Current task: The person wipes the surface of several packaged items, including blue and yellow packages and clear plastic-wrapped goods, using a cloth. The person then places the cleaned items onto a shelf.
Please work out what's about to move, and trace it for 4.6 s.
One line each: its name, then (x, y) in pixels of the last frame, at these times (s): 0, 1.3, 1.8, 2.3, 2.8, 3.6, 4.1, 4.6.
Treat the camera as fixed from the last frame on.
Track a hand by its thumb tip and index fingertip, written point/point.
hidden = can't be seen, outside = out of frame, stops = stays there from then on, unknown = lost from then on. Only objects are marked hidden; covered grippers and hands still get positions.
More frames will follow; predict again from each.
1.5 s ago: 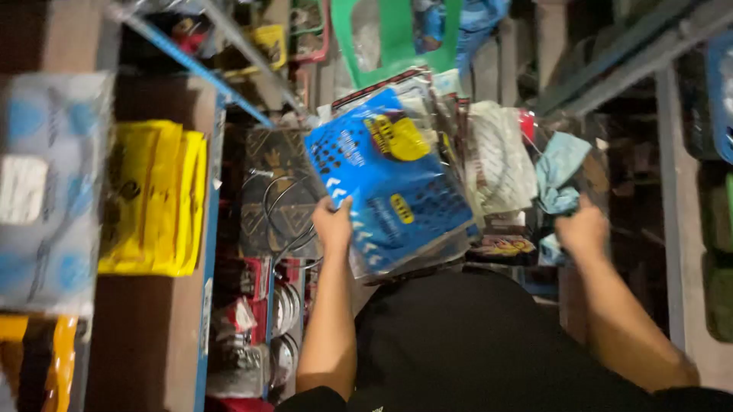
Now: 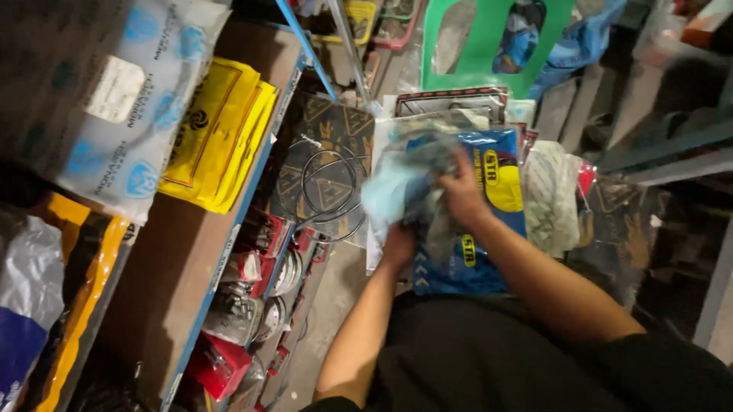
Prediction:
blue and yellow STR cable package: (470, 213) (462, 205) (458, 203) (437, 188) (450, 188) (462, 209) (469, 210) (471, 216)
light blue cloth: (407, 183) (393, 191) (467, 169) (494, 216) (420, 237) (415, 203) (431, 190) (434, 199)
left hand: (416, 219)/(418, 220) (411, 229)/(408, 216) (416, 214)/(411, 209) (407, 213)/(401, 208) (415, 230)/(408, 203) (409, 238)/(412, 223) (427, 238)/(416, 210) (431, 238)/(417, 212)
right hand: (441, 185)/(442, 152) (390, 189)/(387, 180) (467, 164)/(468, 162) (500, 232)/(498, 206) (424, 287)/(420, 264) (432, 234)/(417, 211) (437, 220)/(425, 193) (438, 215)/(430, 196)

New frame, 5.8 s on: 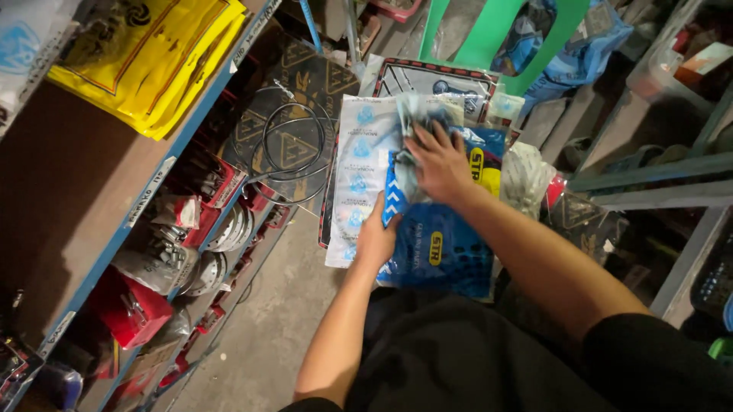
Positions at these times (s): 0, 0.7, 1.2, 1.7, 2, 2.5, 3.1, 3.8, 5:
blue and yellow STR cable package: (442, 209) (445, 205) (444, 203) (436, 204) (430, 206) (404, 163) (400, 155) (454, 216) (438, 204)
light blue cloth: (421, 135) (428, 137) (398, 185) (460, 125) (468, 120) (381, 197) (379, 203) (389, 206) (371, 195)
left hand: (398, 215)/(384, 191) (400, 212)/(388, 184) (390, 219)/(383, 187) (387, 205)/(381, 186) (378, 212)/(369, 195) (358, 203)/(349, 184) (368, 210)/(368, 201) (405, 248)/(401, 242) (393, 234)/(395, 230)
right hand: (415, 167)/(405, 140) (427, 168)/(421, 136) (407, 214)/(391, 189) (450, 142)/(456, 115) (460, 141)/(470, 113) (393, 230)/(379, 207) (383, 241)/(374, 220) (396, 230)/(386, 212) (389, 211)/(385, 204)

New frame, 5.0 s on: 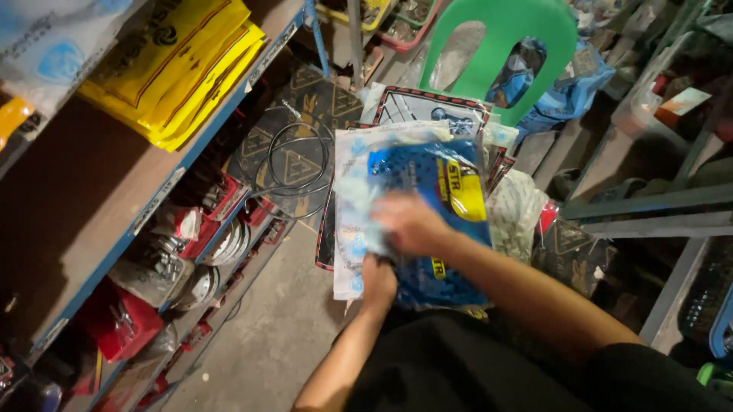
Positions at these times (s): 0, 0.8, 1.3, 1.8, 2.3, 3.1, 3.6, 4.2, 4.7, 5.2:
blue and yellow STR cable package: (431, 224) (400, 183) (403, 180) (432, 224) (430, 220) (431, 225) (432, 222) (431, 220) (435, 222) (437, 226)
light blue cloth: (366, 213) (362, 221) (410, 186) (418, 154) (376, 224) (395, 233) (397, 235) (398, 220) (388, 198) (440, 165)
left hand: (387, 252)/(389, 248) (362, 227)/(367, 218) (382, 226)/(373, 211) (396, 259)/(394, 228) (391, 258)/(392, 242) (396, 258)/(388, 234) (392, 259)/(388, 237) (393, 257)/(388, 237) (396, 260)/(390, 246) (397, 260)/(392, 248)
right hand: (383, 229)/(379, 223) (383, 250)/(369, 235) (403, 218)/(407, 205) (425, 186)/(422, 157) (389, 249)/(373, 224) (393, 213)/(390, 220) (395, 223)/(396, 214) (394, 222)/(379, 212) (371, 213)/(375, 185) (431, 179)/(439, 159)

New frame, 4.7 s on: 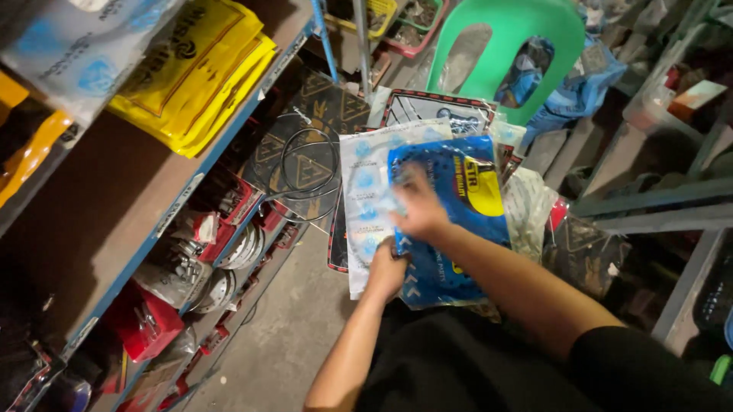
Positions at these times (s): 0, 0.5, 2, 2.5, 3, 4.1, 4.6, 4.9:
blue and yellow STR cable package: (450, 221) (453, 225) (440, 198) (464, 237) (460, 245) (439, 181) (406, 183) (400, 181)
light blue cloth: (403, 197) (455, 164) (410, 229) (409, 197) (431, 165) (436, 160) (468, 183) (462, 192)
left hand: (411, 259)/(405, 245) (414, 258)/(408, 247) (396, 243)/(394, 216) (413, 252)/(406, 239) (415, 258)/(413, 244) (393, 233)/(389, 216) (399, 228)/(380, 219) (396, 226)/(385, 218)
right hand: (387, 212)/(391, 184) (446, 178)/(453, 158) (406, 244)/(405, 236) (402, 218)/(400, 204) (423, 176)/(424, 163) (427, 174)/(430, 146) (458, 197)/(466, 193) (450, 199)/(458, 199)

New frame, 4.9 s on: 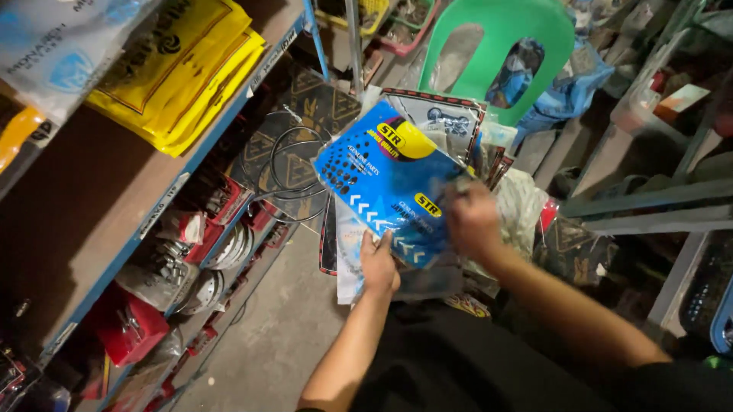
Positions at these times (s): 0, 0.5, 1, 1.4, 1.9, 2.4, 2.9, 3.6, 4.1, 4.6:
blue and yellow STR cable package: (392, 183) (403, 179) (404, 182) (431, 213) (434, 207) (447, 234) (448, 220) (480, 197) (468, 226) (460, 220)
light blue cloth: (454, 195) (396, 251) (391, 245) (428, 203) (416, 172) (433, 167) (433, 232) (525, 206) (572, 217) (406, 227)
left hand: (388, 229)/(377, 220) (379, 223)/(365, 222) (386, 233)/(378, 220) (390, 250)/(383, 229) (384, 242)/(386, 226) (386, 249)/(385, 237) (391, 241)/(386, 229) (429, 253)/(423, 264) (390, 221)/(392, 228) (395, 260)/(399, 247)
right hand: (442, 202)/(450, 201) (398, 271)/(395, 262) (391, 255)/(386, 246) (416, 226)/(410, 213) (403, 195)/(405, 164) (423, 184)/(434, 143) (411, 242)/(424, 215) (519, 208)/(531, 179) (579, 215)/(596, 186) (400, 249)/(397, 225)

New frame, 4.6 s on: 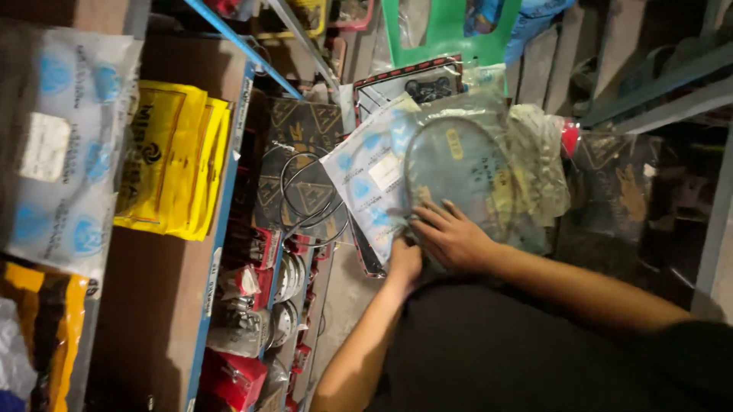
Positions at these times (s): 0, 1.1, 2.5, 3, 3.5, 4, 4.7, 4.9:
blue and yellow STR cable package: (472, 185) (470, 192) (486, 185) (450, 186) (454, 191) (451, 191) (602, 261) (504, 210)
light blue cloth: (421, 220) (468, 164) (481, 221) (515, 152) (490, 196) (451, 222) outside (716, 144)
left hand: (429, 246)/(428, 232) (439, 238)/(435, 234) (453, 241)/(449, 228) (460, 239)/(460, 244) (450, 241)/(455, 244) (445, 244)/(449, 244) (459, 239)/(460, 206) (418, 226)/(390, 190)
right hand: (424, 241)/(412, 222) (456, 176)/(455, 155) (481, 233)/(473, 218) (514, 166)/(516, 154) (488, 202)/(487, 189) (458, 242)/(452, 230) outside (724, 147)/outside

